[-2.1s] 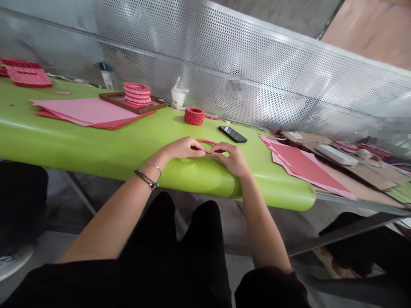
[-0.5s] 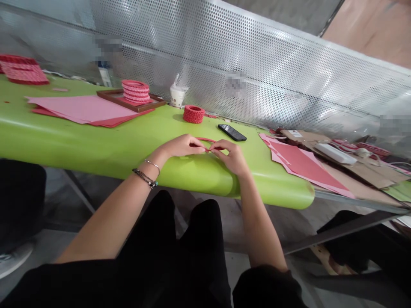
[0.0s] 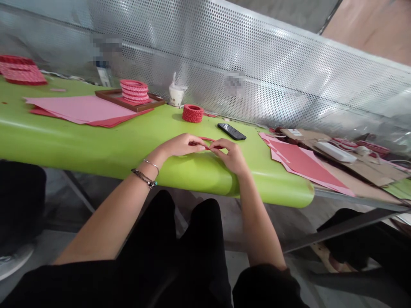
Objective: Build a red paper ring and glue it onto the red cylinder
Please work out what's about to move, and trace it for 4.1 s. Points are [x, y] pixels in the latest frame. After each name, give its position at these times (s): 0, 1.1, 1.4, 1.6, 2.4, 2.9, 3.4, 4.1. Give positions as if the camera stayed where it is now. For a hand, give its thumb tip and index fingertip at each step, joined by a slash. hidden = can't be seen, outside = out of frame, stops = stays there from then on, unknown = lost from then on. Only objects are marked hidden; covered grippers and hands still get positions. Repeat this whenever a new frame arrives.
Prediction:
red folded paper ring: [207, 144] [208, 144] [207, 144] [207, 143] [208, 143] [208, 142] [212, 131] [210, 130]
left hand: [205, 149]/[209, 150] [205, 149]/[209, 149] [206, 150]/[208, 149] [205, 150]/[208, 149] [204, 149]/[209, 148] [206, 144]/[209, 144] [218, 107]/[216, 116] [209, 119]/[204, 116]
right hand: [212, 149]/[208, 150] [212, 148]/[208, 149] [212, 149]/[209, 149] [211, 149]/[208, 149] [211, 148]/[207, 149] [209, 144]/[208, 145] [220, 107]/[219, 111] [223, 120]/[219, 116]

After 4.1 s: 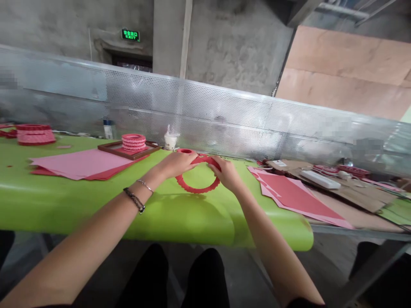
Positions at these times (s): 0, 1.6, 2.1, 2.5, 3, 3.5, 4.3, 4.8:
red folded paper ring: [198, 174] [197, 187] [199, 188] [199, 187] [200, 185] [202, 176] [200, 168] [202, 174]
left hand: [197, 164]/[193, 162] [183, 195]/[185, 178] [188, 196]/[191, 188] [188, 197]/[189, 171] [193, 195]/[195, 170] [193, 192]/[196, 167] [194, 160]/[196, 152] [201, 162]/[202, 159]
right hand: [209, 165]/[205, 162] [215, 195]/[213, 178] [210, 194]/[205, 187] [209, 200]/[206, 175] [206, 198]/[204, 177] [209, 184]/[213, 161] [210, 160]/[207, 155] [212, 169]/[211, 172]

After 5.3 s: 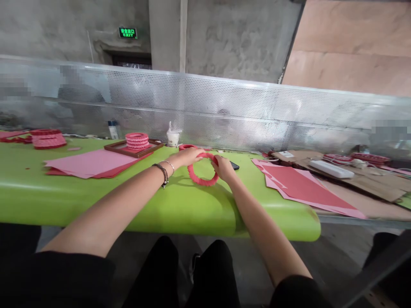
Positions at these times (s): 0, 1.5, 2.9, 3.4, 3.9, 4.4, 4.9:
left hand: [202, 157]/[205, 156] [199, 159]/[199, 152] [204, 155]/[201, 153] [199, 155]/[193, 151] [202, 156]/[202, 152] [198, 157]/[194, 152] [201, 158]/[201, 154]
right hand: [213, 163]/[211, 164] [214, 162]/[211, 162] [214, 159]/[210, 155] [216, 159]/[215, 152] [215, 158]/[210, 154] [213, 161]/[212, 159] [213, 160]/[209, 159]

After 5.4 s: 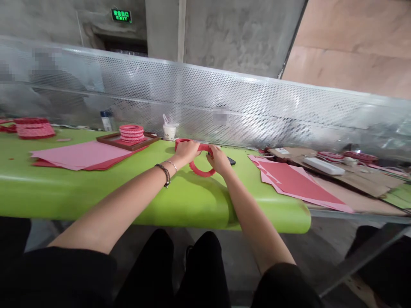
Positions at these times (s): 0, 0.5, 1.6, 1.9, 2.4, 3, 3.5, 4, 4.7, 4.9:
red folded paper ring: [203, 160] [202, 159] [205, 162] [205, 162] [207, 159] [206, 159] [208, 161] [205, 161] [196, 171] [196, 171]
left hand: [199, 151]/[196, 149] [201, 151]/[197, 148] [202, 152]/[197, 150] [201, 154]/[198, 151] [204, 151]/[198, 149] [202, 151]/[198, 148] [203, 151]/[203, 149] [200, 155]/[196, 153] [189, 178]/[185, 171] [191, 178]/[185, 171]
right hand: [208, 155]/[206, 147] [213, 154]/[207, 151] [213, 155]/[210, 154] [214, 154]/[208, 152] [218, 153]/[214, 151] [214, 152]/[208, 147] [215, 154]/[210, 152] [210, 154]/[210, 145] [206, 177]/[200, 168] [206, 177]/[201, 167]

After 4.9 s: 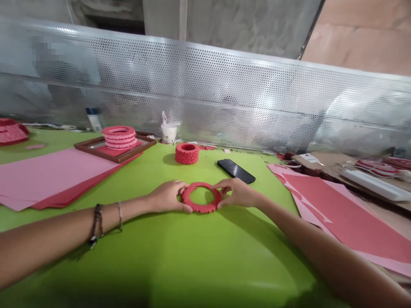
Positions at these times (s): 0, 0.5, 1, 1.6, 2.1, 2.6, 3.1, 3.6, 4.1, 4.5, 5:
red folded paper ring: [202, 197] [198, 196] [198, 193] [200, 204] [196, 204] [196, 208] [198, 208] [197, 209] [197, 207] [198, 208] [198, 211]
left hand: [195, 213]/[187, 194] [191, 215]/[195, 183] [191, 216]/[189, 174] [188, 215]/[180, 201] [188, 228]/[168, 209] [191, 226]/[186, 222] [192, 234]/[188, 222] [194, 232]/[190, 225] [187, 239]/[186, 221] [202, 228]/[190, 227] [193, 235]/[191, 228]
right hand: [217, 208]/[209, 190] [215, 205]/[208, 187] [213, 207]/[207, 183] [215, 219]/[209, 185] [216, 212]/[207, 194] [205, 226]/[202, 222] [204, 230]/[200, 221] [210, 225]/[207, 222] [212, 225]/[205, 217] [204, 229]/[202, 225] [209, 228]/[206, 224]

